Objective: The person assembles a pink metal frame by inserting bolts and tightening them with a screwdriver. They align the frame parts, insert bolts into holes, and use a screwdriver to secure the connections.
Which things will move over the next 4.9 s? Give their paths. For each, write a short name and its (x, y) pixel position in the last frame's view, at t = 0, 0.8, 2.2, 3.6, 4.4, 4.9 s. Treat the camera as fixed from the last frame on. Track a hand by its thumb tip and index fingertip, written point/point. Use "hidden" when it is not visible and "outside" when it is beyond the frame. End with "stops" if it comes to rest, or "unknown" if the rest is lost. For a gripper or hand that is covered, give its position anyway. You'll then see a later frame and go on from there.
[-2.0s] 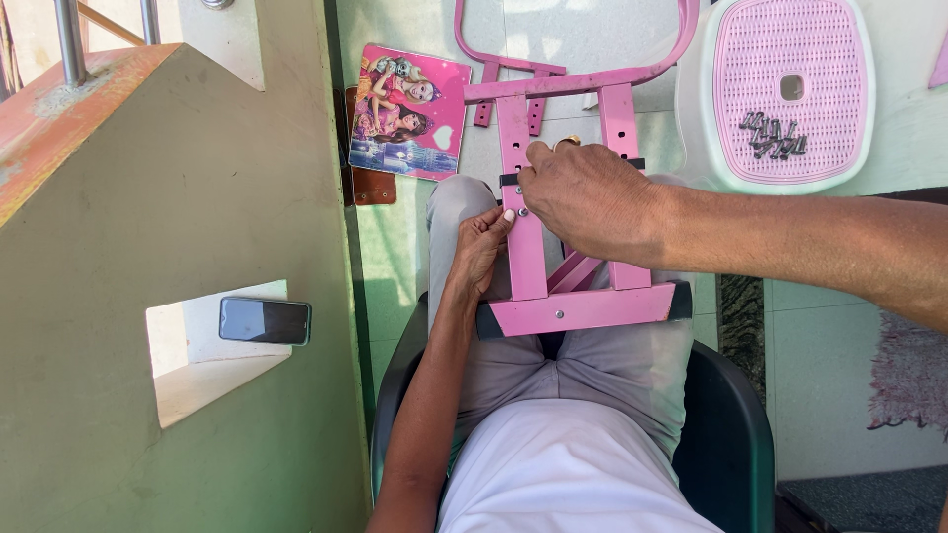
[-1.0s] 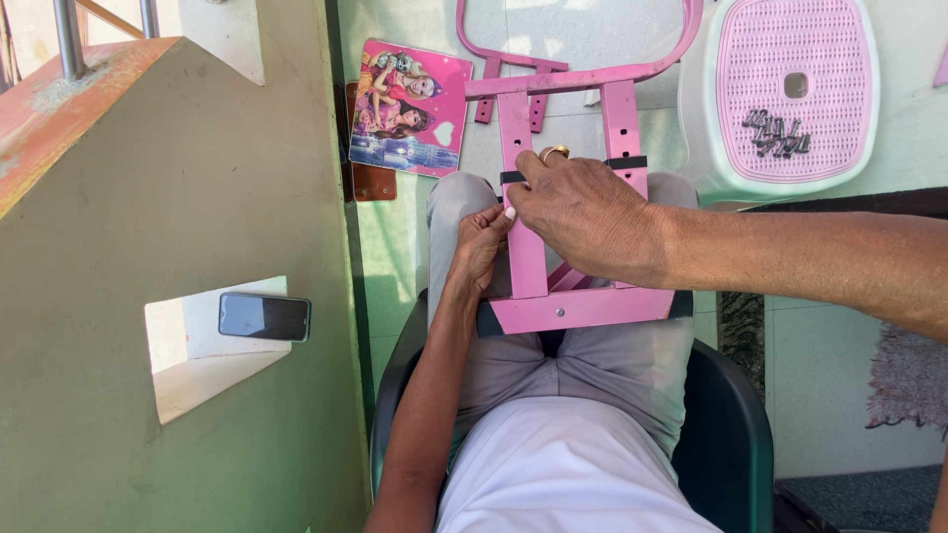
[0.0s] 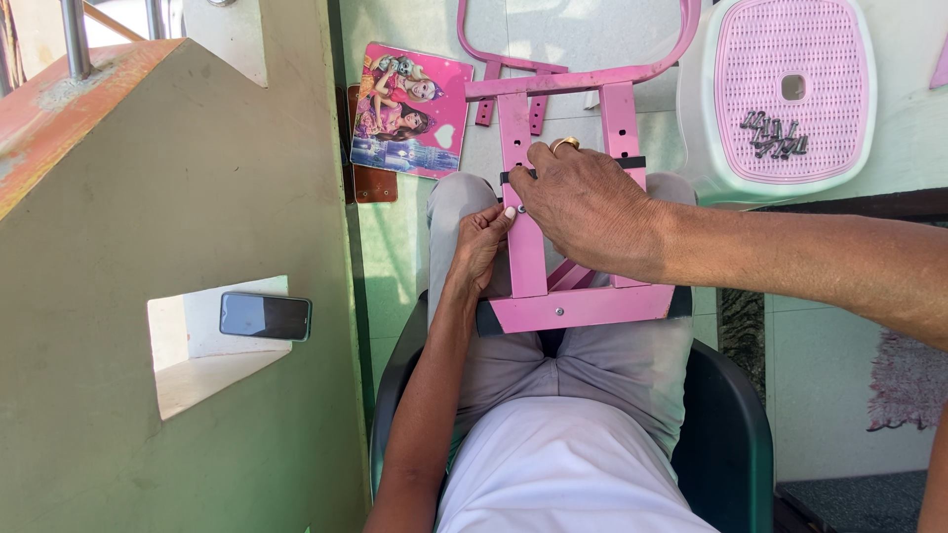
green and yellow screwdriver: hidden hidden (534, 199) (585, 194) (587, 187) (674, 139)
short silver screw: (521, 210) (524, 209) (523, 209) (525, 217) (514, 208) (564, 155)
right hand: (558, 217)/(537, 183) (549, 199)/(560, 185) (536, 205)/(570, 194) (605, 201)/(599, 177) (624, 194)/(614, 172) (712, 149)/(710, 117)

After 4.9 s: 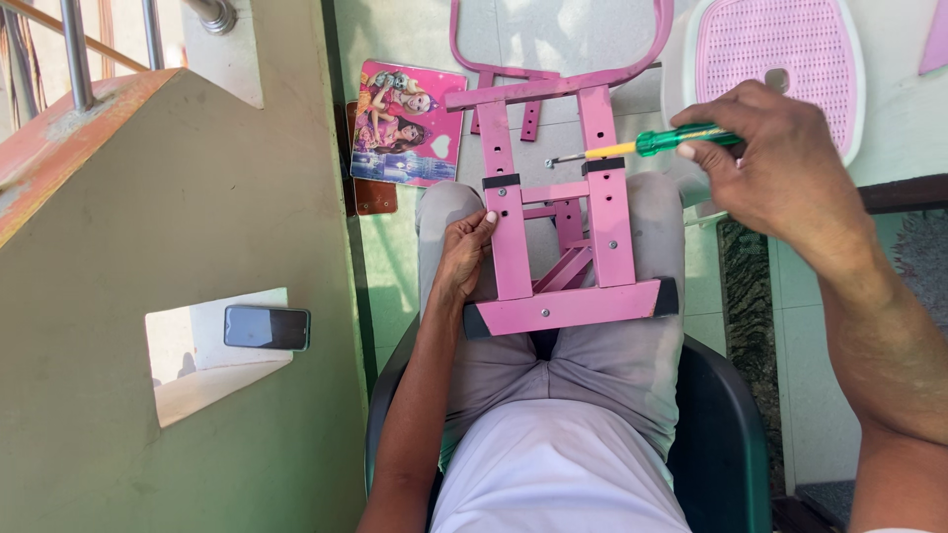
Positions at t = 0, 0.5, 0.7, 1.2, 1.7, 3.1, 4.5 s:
green and yellow screwdriver: (646, 144) (869, 80) (880, 100) (849, 124) (792, 151) (663, 216) (805, 120)
short silver screw: (550, 161) (737, 74) (748, 86) (714, 109) (660, 141) (550, 220) (546, 241)
left hand: (496, 213)/(508, 211) (490, 214)/(503, 212) (487, 212)/(497, 211) (488, 223)/(488, 223) (488, 227)/(484, 220) (523, 225)/(552, 219) (538, 242)/(549, 239)
right hand: (683, 152)/(679, 120) (916, 93)/(933, 67) (926, 110)/(943, 86) (889, 137)/(902, 109) (831, 162)/(832, 135) (698, 224)/(693, 195) (797, 153)/(820, 145)

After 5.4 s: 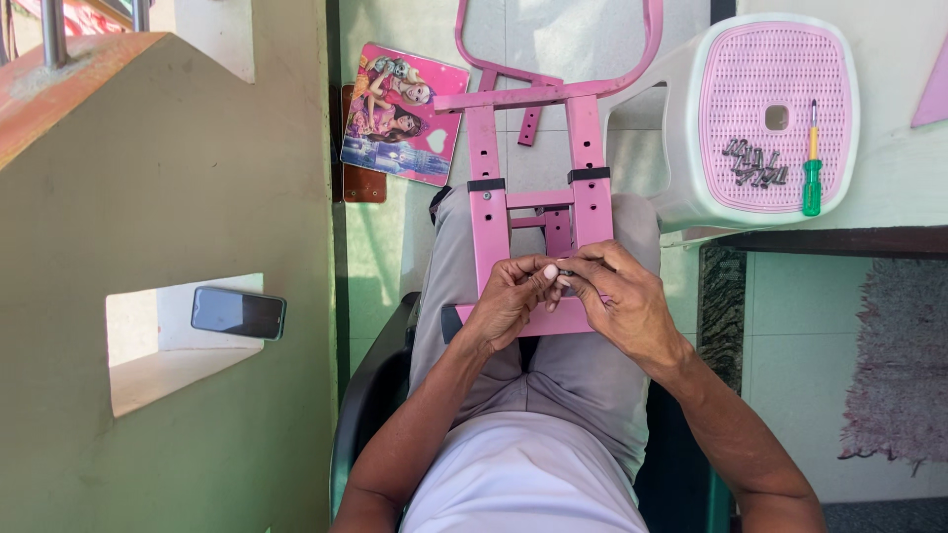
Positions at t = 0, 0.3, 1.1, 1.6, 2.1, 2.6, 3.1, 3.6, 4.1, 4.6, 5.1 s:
short silver screw: (557, 271) (535, 270) (569, 282) (570, 289) (569, 296) stops
metal sleeve bolt: (567, 272) (575, 270) (587, 284) (587, 291) (586, 298) stops
left hand: (552, 264)/(566, 270) (539, 262)/(556, 247) (564, 287)/(574, 269) (566, 297)/(574, 278) (566, 304)/(573, 288) (568, 305)/(575, 289) (566, 304)/(573, 288) (564, 301)/(571, 285) (567, 304)/(577, 288) stops
right hand: (567, 278)/(562, 256) (574, 273)/(578, 259) (582, 287)/(584, 275) (581, 294)/(585, 283) (581, 299)/(591, 292) (590, 305)/(587, 316) (587, 301)/(592, 290) (579, 304)/(588, 284) (595, 298)/(578, 297) stops

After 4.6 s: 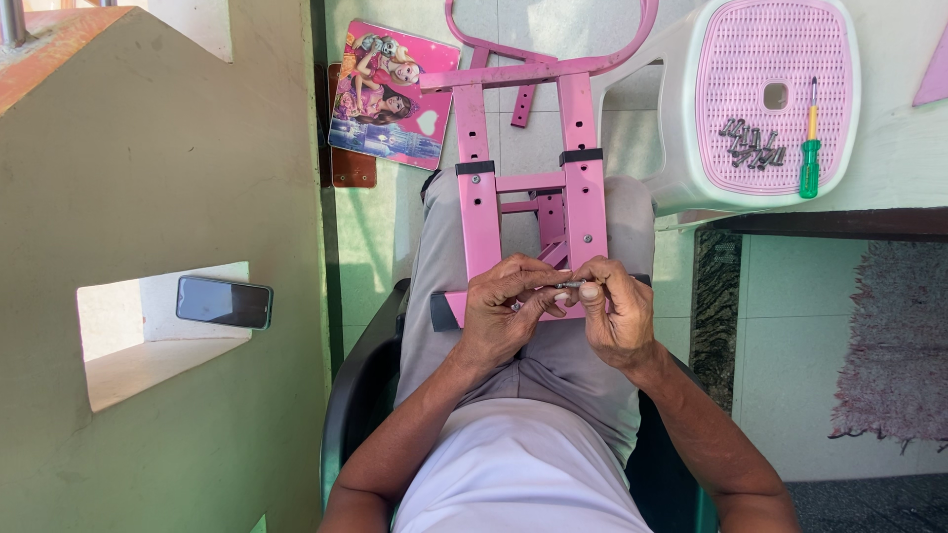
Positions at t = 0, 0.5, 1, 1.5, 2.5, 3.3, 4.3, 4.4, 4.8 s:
pink metal frame with black end caps: (530, 188) (530, 188) (530, 188) (530, 188) (528, 188) (535, 196) (541, 206) stops
green and yellow screwdriver: (812, 139) (812, 139) (812, 139) (812, 139) (812, 139) (819, 139) (522, 210) (512, 215) (502, 216)
silver bolt: (476, 179) (476, 179) (476, 179) (476, 179) (476, 179) (476, 179) (476, 179) (476, 179) (478, 210)
left hand: (559, 292)/(567, 276) (561, 292)/(570, 277) (560, 292)/(568, 276) (554, 285)/(563, 269) (463, 203)/(445, 193) (469, 180)/(463, 179) (468, 201)/(492, 210) stops
right hand: (583, 285)/(576, 278) (581, 285)/(573, 282) (578, 287)/(573, 279) (574, 278)/(573, 269) (736, 106)/(750, 99) (814, 183)/(834, 177) (574, 229)/(571, 195) (562, 232)/(560, 199) (552, 229)/(547, 194)

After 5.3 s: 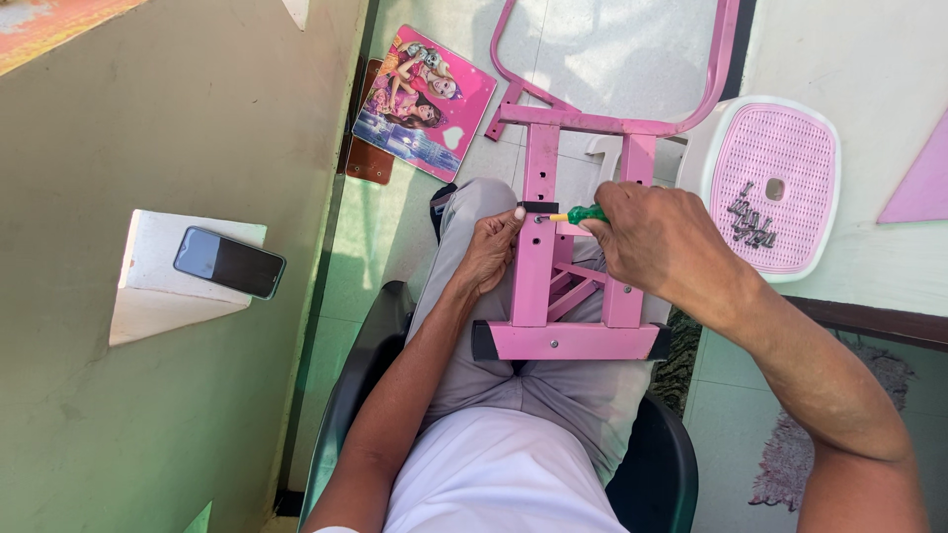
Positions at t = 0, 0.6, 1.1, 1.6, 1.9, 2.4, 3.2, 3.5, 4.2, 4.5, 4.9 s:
right hand: (585, 229)/(622, 229) (599, 235)/(604, 230) (602, 229)/(602, 219) (588, 220)/(613, 213) (595, 238)/(598, 230) (600, 225)/(599, 212) (590, 226)/(605, 225) (600, 224)/(605, 220) (578, 224)/(596, 210) (585, 225)/(625, 234) (596, 232)/(615, 239)

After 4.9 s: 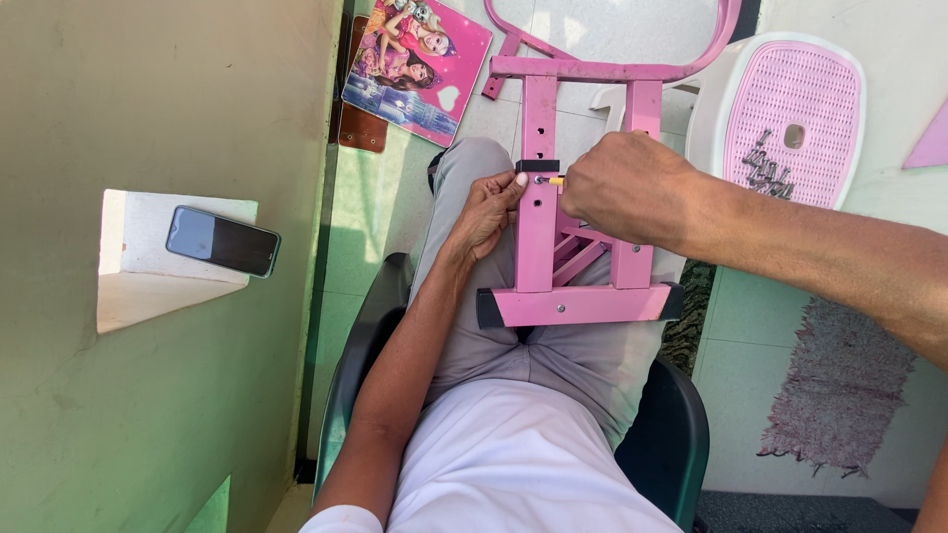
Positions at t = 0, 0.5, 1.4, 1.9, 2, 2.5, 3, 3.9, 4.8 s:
green and yellow screwdriver: (561, 181) (584, 164) (593, 177) (602, 183) (599, 183) (572, 189) (600, 187) (585, 198) (583, 183)
right hand: (598, 193)/(619, 200) (580, 146)/(615, 168) (618, 193)/(645, 180) (616, 193)/(639, 195) (615, 196)/(641, 196) (624, 207)/(632, 186) (607, 195)/(643, 201) (611, 238)/(617, 201) (624, 201)/(612, 172)

